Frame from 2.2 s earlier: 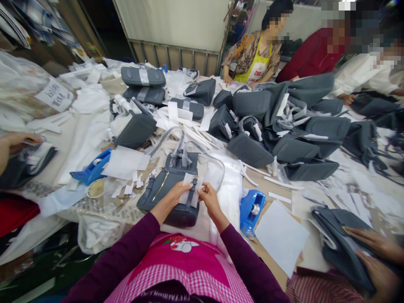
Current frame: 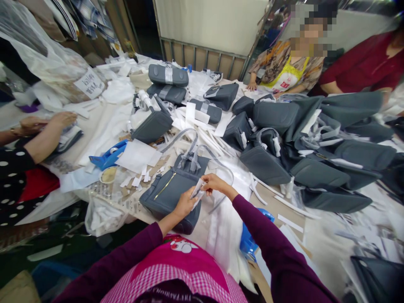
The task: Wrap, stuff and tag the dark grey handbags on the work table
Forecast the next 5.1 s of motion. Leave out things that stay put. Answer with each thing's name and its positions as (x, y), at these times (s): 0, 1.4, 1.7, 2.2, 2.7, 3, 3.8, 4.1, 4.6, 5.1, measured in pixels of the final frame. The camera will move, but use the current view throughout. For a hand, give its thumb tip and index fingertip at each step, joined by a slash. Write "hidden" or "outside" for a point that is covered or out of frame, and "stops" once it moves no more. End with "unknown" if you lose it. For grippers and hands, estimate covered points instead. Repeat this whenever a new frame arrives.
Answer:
left hand: (199, 199)/(201, 191) (194, 205)/(206, 199) (188, 212)/(204, 204) (199, 202)/(197, 193) (205, 191)/(202, 193) (202, 189)/(200, 190) (200, 189)/(196, 190) (203, 191)/(201, 189) (205, 195)/(204, 192) (206, 196)/(202, 193)
right hand: (202, 190)/(201, 187) (205, 193)/(205, 190) (202, 192)/(203, 190) (202, 190)/(202, 189) (202, 188)/(201, 189) (201, 187)/(202, 180) (190, 202)/(191, 202) (240, 222)/(239, 215) (257, 242)/(264, 245) (250, 262)/(245, 265)

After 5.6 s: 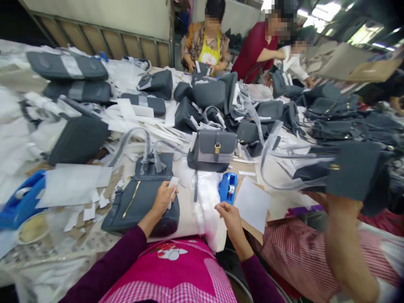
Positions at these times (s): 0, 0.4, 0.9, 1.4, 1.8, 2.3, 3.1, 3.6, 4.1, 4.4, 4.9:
small white wrapping paper: (173, 189) (170, 182) (176, 186) (171, 189) (169, 188) (162, 191) (167, 189) (172, 189) (175, 190) stops
piece of clear tape: (215, 207) (172, 184) (176, 187) hidden hidden hidden hidden hidden hidden hidden hidden
piece of clear tape: hidden hidden hidden hidden hidden hidden hidden hidden hidden (232, 213) (220, 215)
left hand: (177, 186)/(173, 186) (176, 188)/(167, 176) (176, 189)/(176, 187) (171, 185)/(173, 183) (170, 184)/(164, 173) (165, 184)/(167, 182) (170, 197)/(171, 196) (174, 198)/(173, 200) (176, 200)/(174, 202) (176, 200)/(174, 202) (176, 199)/(171, 195)
right hand: (218, 208)/(217, 212) (174, 184)/(174, 187) (179, 188)/(180, 188) (175, 185)/(173, 181) (174, 184)/(172, 174) (166, 200)/(168, 198) (168, 197)/(167, 199) (227, 201)/(227, 193) (231, 200)/(234, 199) (234, 212)/(234, 212) (221, 215)/(220, 220)

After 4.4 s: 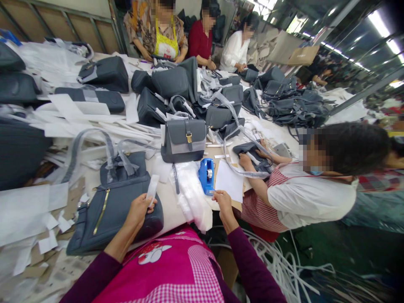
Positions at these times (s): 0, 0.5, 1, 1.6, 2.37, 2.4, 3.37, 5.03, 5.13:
small white wrapping paper: (152, 189) (153, 188) (152, 190) (155, 188) (154, 190) (153, 190) (144, 194) stops
piece of clear tape: (213, 194) (202, 199) (151, 197) (153, 197) hidden hidden hidden hidden hidden
left hand: (155, 198)/(154, 200) (154, 197)/(149, 195) (153, 196)/(151, 198) (148, 194)/(151, 197) (146, 193)/(150, 194) (146, 193)/(150, 193) (144, 203)/(143, 189) unknown
right hand: (214, 193)/(215, 193) (203, 199)/(203, 204) (154, 195)/(153, 200) (156, 198)/(157, 201) (155, 196)/(154, 190) (154, 195)/(153, 190) (143, 182)/(142, 180) (40, 214)/(41, 204) (41, 208)/(47, 194)

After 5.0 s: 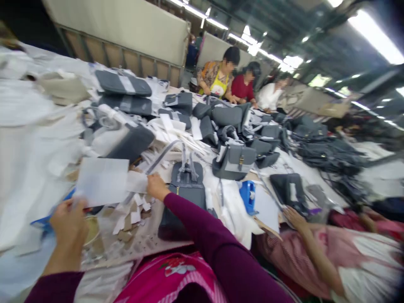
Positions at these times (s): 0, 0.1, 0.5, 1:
right hand: (150, 188)/(150, 182) (148, 185)/(151, 175) (149, 178)/(150, 174) (153, 184)/(152, 183)

